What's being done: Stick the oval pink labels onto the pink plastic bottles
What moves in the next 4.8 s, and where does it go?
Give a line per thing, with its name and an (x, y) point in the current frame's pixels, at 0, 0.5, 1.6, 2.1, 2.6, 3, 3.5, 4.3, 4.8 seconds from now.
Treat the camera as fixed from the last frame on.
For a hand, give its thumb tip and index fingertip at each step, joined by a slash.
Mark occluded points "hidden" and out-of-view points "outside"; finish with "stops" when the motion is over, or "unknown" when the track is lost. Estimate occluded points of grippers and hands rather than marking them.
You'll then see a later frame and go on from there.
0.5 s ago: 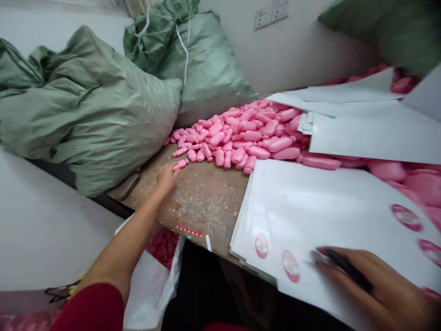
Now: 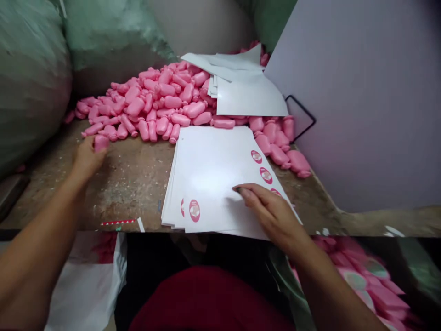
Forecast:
pink plastic bottle: (133, 161) (190, 175) (191, 175) (190, 174) (190, 175) (190, 176) (189, 176) (200, 192) (204, 199)
black pen-like tool: (238, 190) (221, 199) (219, 199) (220, 199) (221, 200) (218, 202) (220, 201) (241, 198) (239, 200)
oval pink label: (194, 211) (194, 211) (194, 211) (194, 211) (194, 211) (194, 211) (194, 211) (212, 204) (208, 206)
right hand: (239, 191)/(231, 192) (218, 197)/(213, 198) (213, 197)/(211, 199) (215, 197)/(212, 199) (214, 200)/(211, 200) (208, 200)/(212, 201) (211, 198)/(215, 201) (217, 198)/(223, 202) (214, 199)/(218, 203)

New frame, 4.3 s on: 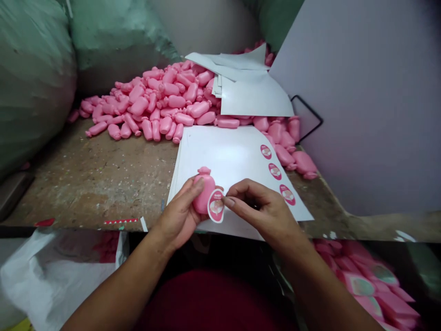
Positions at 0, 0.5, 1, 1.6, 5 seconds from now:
black pen-like tool: (247, 200) (244, 201) (242, 200) (252, 194) (258, 197)
left hand: (203, 178)/(208, 172) (193, 176)/(217, 180) (193, 177)/(215, 181) (222, 201)/(217, 180) (143, 247)/(144, 242)
right hand: (222, 198)/(227, 203) (219, 199)/(222, 204) (217, 197)/(220, 202) (231, 189)/(231, 191) (247, 197)/(245, 192)

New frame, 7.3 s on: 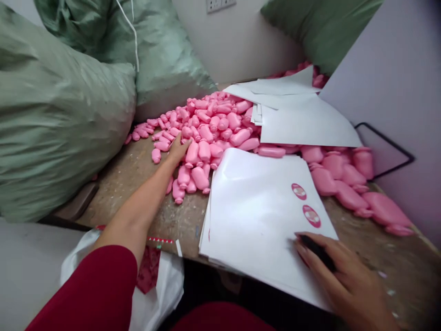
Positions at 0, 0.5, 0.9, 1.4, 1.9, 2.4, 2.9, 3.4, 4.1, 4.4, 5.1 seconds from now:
pink plastic bottle: hidden hidden (257, 242) (278, 284) (306, 284) (305, 285) (293, 251) (290, 231) (284, 231) (282, 227) (307, 261)
black pen-like tool: (317, 252) (337, 251) (372, 262) (347, 275) (343, 271) (344, 272) (348, 272) (342, 270) (345, 273) (343, 274) (393, 292)
oval pink label: hidden (316, 268) (316, 268) (316, 268) (316, 268) (316, 268) (316, 268) (316, 268) (316, 268) (316, 268) (329, 284)
left hand: (189, 140)/(185, 135) (177, 196)/(182, 192) (260, 250)/(260, 225) (270, 282)/(286, 279) (290, 284)/(311, 274) (287, 280)/(307, 270) (311, 271)/(305, 255) (316, 245)/(302, 233) (305, 235)/(293, 226) (294, 227)/(288, 223) (312, 236)/(313, 236)
right hand: (302, 249)/(296, 239) (321, 245)/(313, 239) (352, 252)/(335, 242) (333, 264)/(322, 258) (327, 262)/(320, 261) (330, 263)/(322, 263) (330, 262)/(323, 261) (325, 261)/(319, 260) (330, 265)/(322, 265) (324, 264)/(323, 265) (344, 275)/(333, 264)

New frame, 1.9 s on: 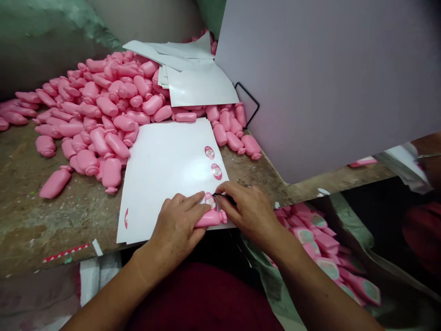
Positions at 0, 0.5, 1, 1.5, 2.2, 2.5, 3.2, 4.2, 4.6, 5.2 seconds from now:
pink plastic bottle: (209, 218) (209, 219) (193, 197) (187, 182) (183, 184) (180, 181) (191, 200) (191, 206) stops
oval pink label: (210, 201) (210, 201) (210, 201) (210, 201) (210, 201) (210, 201) (204, 211) (195, 212) stops
left hand: (199, 224)/(211, 209) (198, 222)/(210, 207) (203, 207)/(203, 197) (200, 185)/(198, 180) (193, 180)/(191, 177) (186, 177)/(187, 176) (186, 178)/(198, 179) (172, 177)/(203, 183) (187, 185)/(203, 184) (213, 231)/(197, 183)
right hand: (219, 195)/(216, 196) (220, 195)/(217, 197) (221, 194)/(218, 195) (219, 195)/(216, 196) (220, 196)/(217, 199) (217, 198)/(218, 198) (212, 199)/(209, 195) (202, 200)/(206, 206) (201, 200)/(206, 206) (198, 203)/(205, 191)

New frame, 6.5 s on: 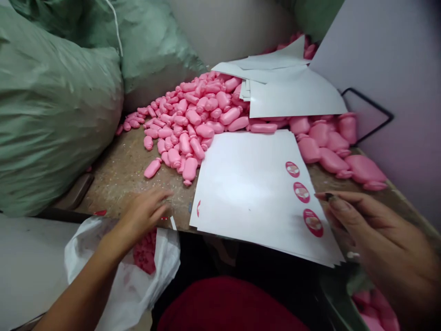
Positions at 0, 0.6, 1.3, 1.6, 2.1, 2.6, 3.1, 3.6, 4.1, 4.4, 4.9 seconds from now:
pink plastic bottle: (189, 169) (187, 163) (287, 215) (284, 218) (293, 232) (292, 233) (282, 230) (274, 198) (270, 221) stops
black pen-like tool: (331, 198) (363, 252) (376, 235) (356, 231) (333, 219) (336, 216) (325, 215) (394, 232) (331, 230) (327, 226) (331, 226)
oval pink label: (313, 222) (313, 222) (313, 222) (313, 222) (313, 222) (313, 222) (313, 222) (339, 235) (283, 232) (280, 229) (284, 228)
left hand: (166, 204)/(173, 200) (194, 170)/(192, 160) (312, 230)/(302, 219) (292, 223)/(302, 217) (283, 234)/(310, 226) (282, 235)/(308, 226) (275, 233)/(297, 231) (306, 211)/(293, 193) (250, 183)/(290, 199) (253, 182)/(287, 200) (258, 184)/(290, 199)
right hand: (329, 200)/(319, 200) (343, 243)/(325, 232) (351, 233)/(333, 222) (340, 225)/(321, 218) (322, 213)/(313, 213) (322, 210)/(312, 210) (306, 208)/(319, 217) (346, 217)/(347, 228) (291, 217)/(294, 231) (288, 213)/(291, 227) (291, 213)/(294, 226)

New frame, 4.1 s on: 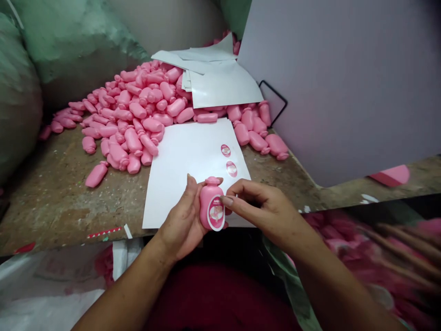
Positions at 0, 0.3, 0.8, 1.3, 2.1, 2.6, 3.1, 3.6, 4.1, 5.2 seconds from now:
pink plastic bottle: (211, 204) (210, 204) (213, 203) (213, 205) (212, 203) (213, 203) (213, 202) (213, 202) (214, 202) (185, 212)
black pen-like tool: (248, 200) (247, 197) (249, 196) (251, 196) (248, 196) (249, 194) (247, 194) (245, 195) (259, 188) (238, 184)
oval pink label: (216, 212) (215, 210) (217, 208) (220, 211) (217, 208) (217, 206) (222, 209) (218, 208) (216, 205) (184, 213)
left hand: (190, 173)/(223, 180) (190, 172)/(221, 182) (196, 173)/(223, 180) (203, 179)/(227, 181) (202, 179)/(224, 180) (205, 178)/(224, 179) (205, 178)/(226, 178) (204, 178)/(224, 179) (226, 201)/(218, 182) (189, 222)/(190, 196)
right hand: (221, 197)/(227, 208) (220, 194)/(225, 205) (222, 193)/(227, 204) (220, 196)/(231, 205) (220, 194)/(228, 204) (218, 194)/(227, 203) (223, 193)/(231, 205) (220, 194)/(228, 204) (233, 184)/(235, 187) (219, 186)/(227, 188)

